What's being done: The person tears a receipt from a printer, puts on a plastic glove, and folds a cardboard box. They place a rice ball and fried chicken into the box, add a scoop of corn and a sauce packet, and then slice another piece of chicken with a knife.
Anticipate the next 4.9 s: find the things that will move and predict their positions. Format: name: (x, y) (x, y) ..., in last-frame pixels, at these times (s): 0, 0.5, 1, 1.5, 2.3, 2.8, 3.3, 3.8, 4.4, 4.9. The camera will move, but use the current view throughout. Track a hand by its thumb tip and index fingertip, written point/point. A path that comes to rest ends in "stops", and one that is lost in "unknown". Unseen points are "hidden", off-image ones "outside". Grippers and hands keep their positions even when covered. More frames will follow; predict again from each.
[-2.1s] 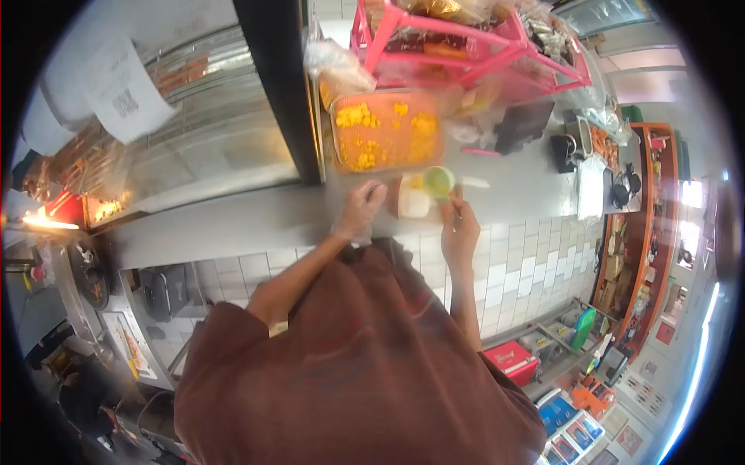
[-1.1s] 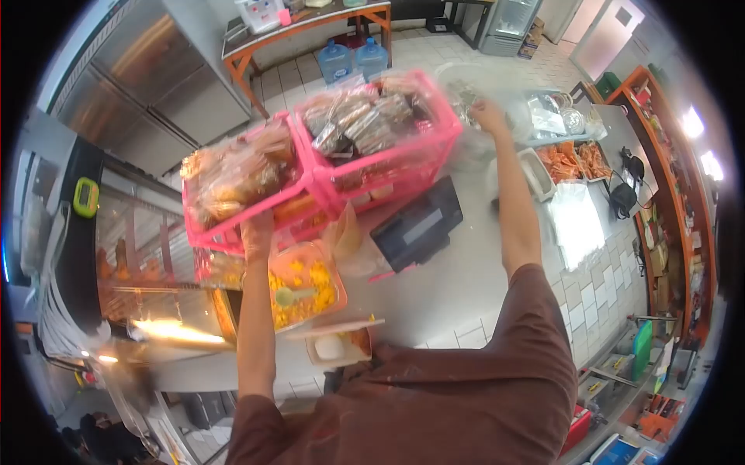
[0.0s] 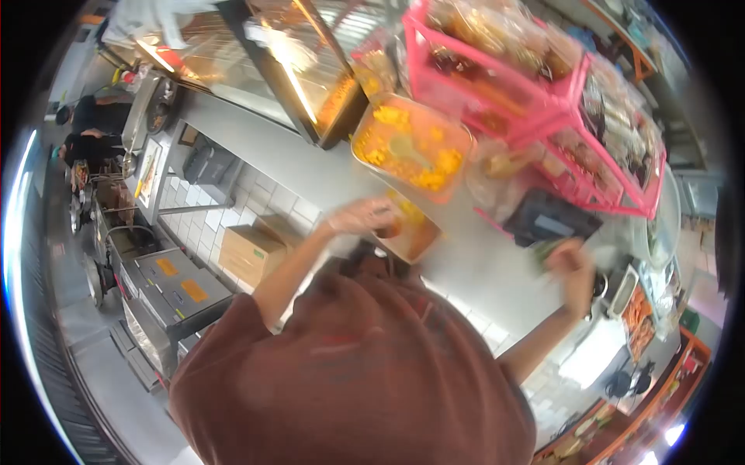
red takeout box with white lid: (403, 227) (399, 222) (399, 222) (401, 220) (424, 268) (449, 262) (442, 250) stops
small sauce packet: (547, 253) (335, 222) hidden hidden hidden hidden hidden hidden hidden hidden
white paper receipt: hidden outside (351, 29) (409, 219) (444, 274) (465, 268) (479, 274) (458, 274) hidden hidden
left hand: (396, 217)/(398, 213) (312, 180)/(319, 185) (306, 194)/(312, 200) (379, 214)/(385, 205) (399, 236)/(405, 230) (268, 197)/(276, 198) (238, 186)/(244, 188) (231, 183)/(239, 185) (139, 41)/(133, 25) (157, 26)/(167, 11)
right hand: (555, 258)/(558, 256) (349, 142)/(368, 126) (278, 100)/(289, 91) (390, 242)/(396, 234) (418, 274)/(441, 286) (429, 266)/(456, 273) (466, 288)/(480, 299) (443, 284)/(455, 291) outside outside

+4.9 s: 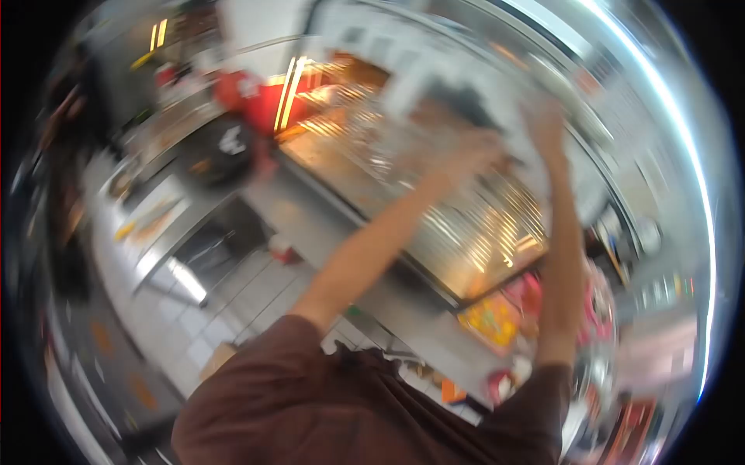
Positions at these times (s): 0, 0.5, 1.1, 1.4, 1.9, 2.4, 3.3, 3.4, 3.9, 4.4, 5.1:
left hand: (506, 163)/(509, 156) (497, 167)/(491, 172) (474, 177)/(472, 173) (365, 265)/(370, 266) (232, 306)/(241, 312) (241, 276)/(254, 277) (357, 367)/(352, 369) (379, 386)/(374, 385) (452, 402)/(450, 399) (448, 386)/(450, 387) (451, 390)/(451, 389)
right hand: (521, 104)/(527, 94) (519, 102)/(525, 92) (518, 104)/(524, 93) (528, 97)/(535, 84) (284, 305)/(280, 282) (263, 312)/(265, 311) (382, 407)/(378, 405) (397, 411)/(393, 409) (447, 397)/(445, 393) (448, 392)/(449, 390) (447, 401)/(446, 398)

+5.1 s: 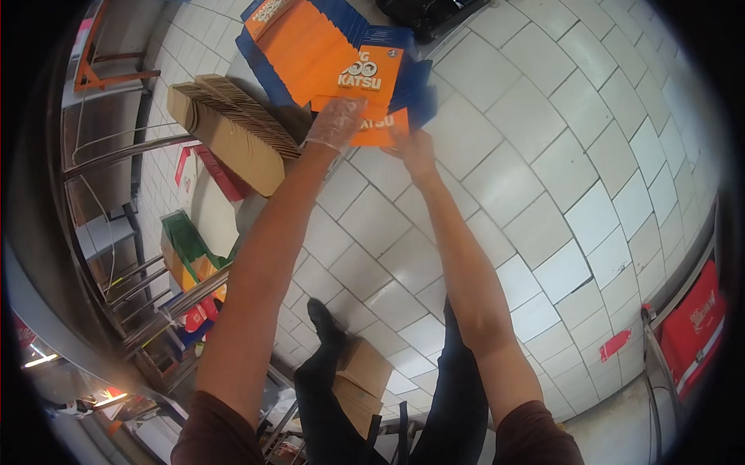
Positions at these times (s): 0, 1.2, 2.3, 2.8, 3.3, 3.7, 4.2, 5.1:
orange and blue katsu box with white inside: (380, 128) outside (66, 366) (102, 347) (88, 350) hidden hidden hidden
orange and blue katsu box with white inside: hidden outside (90, 430) (106, 386) (102, 390) (102, 390) hidden hidden
left hand: (358, 113)/(358, 109) outside/(135, 460) (91, 408)/(86, 403) (124, 386)/(137, 376) (145, 423)/(153, 414) (177, 458)/(178, 450) outside/(191, 464) (184, 457)/(187, 452)

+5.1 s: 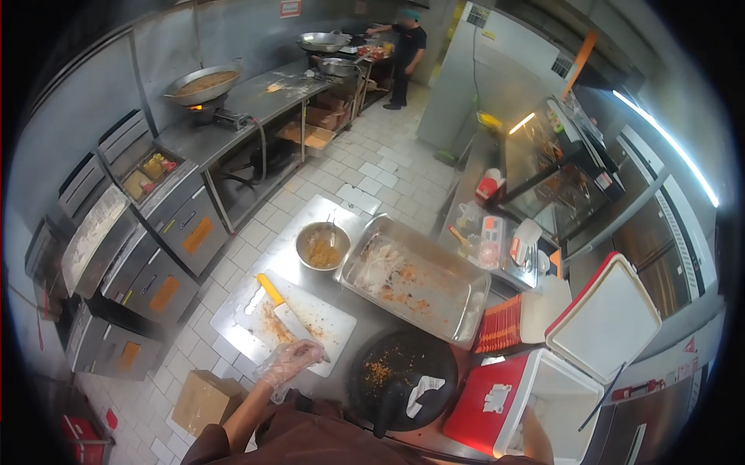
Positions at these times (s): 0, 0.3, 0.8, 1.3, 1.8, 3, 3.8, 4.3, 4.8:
white wrapped rice ball: hidden hidden hidden (538, 407) (421, 390) outside outside stops
left hand: (319, 352)/(322, 352) (308, 355)/(312, 355) (301, 353)/(304, 353) (304, 350)/(309, 348) (309, 367)/(324, 364) outside outside outside outside
right hand: (513, 409)/(509, 409) (511, 411)/(507, 412) (504, 413)/(499, 414) (535, 397)/(533, 396) (431, 410)/(438, 399) outside outside stops

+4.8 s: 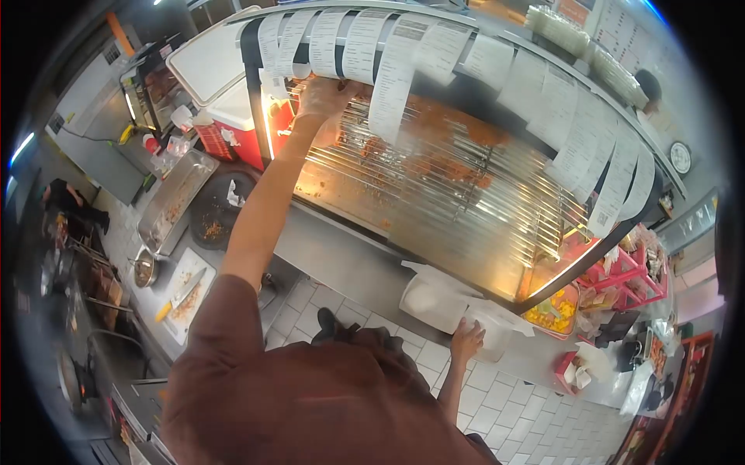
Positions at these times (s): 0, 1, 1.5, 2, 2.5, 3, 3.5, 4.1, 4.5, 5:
breaded fried chicken cutlet: hidden hidden (327, 101) (205, 290) (164, 346) (177, 315) (187, 265) (186, 274) stops
breaded fried chicken cutlet: hidden hidden (329, 123) (211, 305) (175, 356) (180, 327) (178, 302) stops
yellow-handled knife: (179, 295) (179, 295) (179, 295) (179, 295) (183, 297) (155, 263) (234, 300) (217, 287) stops
left hand: (359, 88)/(343, 77) (372, 76)/(359, 70) (319, 128)/(310, 111) (198, 300)/(202, 289) (169, 358)/(166, 355) (168, 320)/(175, 320) (175, 299)/(175, 297) (179, 276)/(177, 268) (192, 254)/(194, 252) (190, 251)/(191, 243)
right hand: (462, 320)/(478, 321) (462, 319)/(477, 320) (468, 323)/(480, 324) (337, 307)/(341, 304) (162, 318)/(156, 308) (134, 277)/(133, 268) (232, 303)/(239, 299) (209, 288)/(215, 303) (205, 288)/(222, 300) (204, 281)/(223, 293)

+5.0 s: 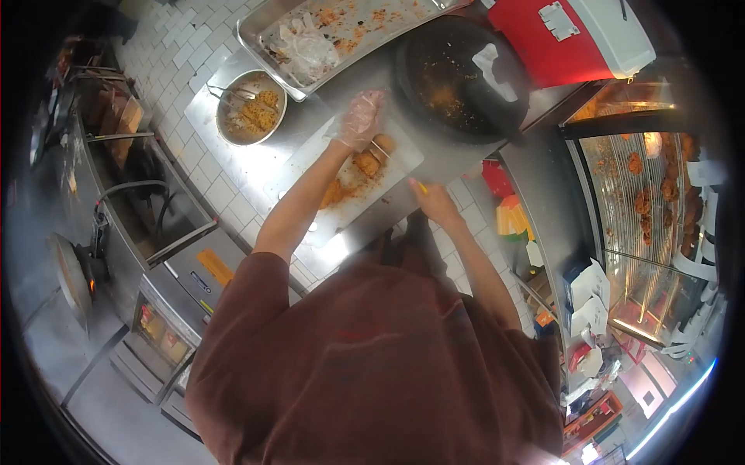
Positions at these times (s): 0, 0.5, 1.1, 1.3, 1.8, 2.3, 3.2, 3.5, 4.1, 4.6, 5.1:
breaded fried chicken cutlet: (374, 156) (374, 156) (374, 156) (374, 156) (374, 156) (368, 157) (462, 189) (563, 293) (580, 315) (580, 315) hidden
breaded fried chicken cutlet: (332, 193) (332, 193) (332, 193) (332, 193) (332, 193) (332, 193) (332, 193) (331, 191) (331, 187) (330, 183) (340, 169)
yellow-handled knife: (403, 170) (408, 162) (387, 179) (387, 181) (383, 178) (463, 214) (492, 288) (478, 332) (491, 332) (501, 273) (381, 186)
left hand: (380, 108)/(387, 97) (388, 96)/(392, 86) (368, 119)/(373, 110) (360, 114)/(364, 105) (360, 120)/(361, 109) (373, 181)/(397, 163) (479, 196)/(476, 182) (570, 310)/(573, 304) (570, 316)/(578, 310) (345, 208)/(336, 184) (346, 184)/(321, 165)
right hand: (413, 180)/(427, 198) (419, 177)/(429, 193) (404, 195)/(416, 209) (406, 195)/(419, 212) (407, 201)/(419, 213) (472, 243)/(466, 266) (492, 312)/(474, 319) (474, 346)/(454, 350) (486, 348)/(469, 353) (506, 298)/(501, 309) (413, 224)/(418, 249)

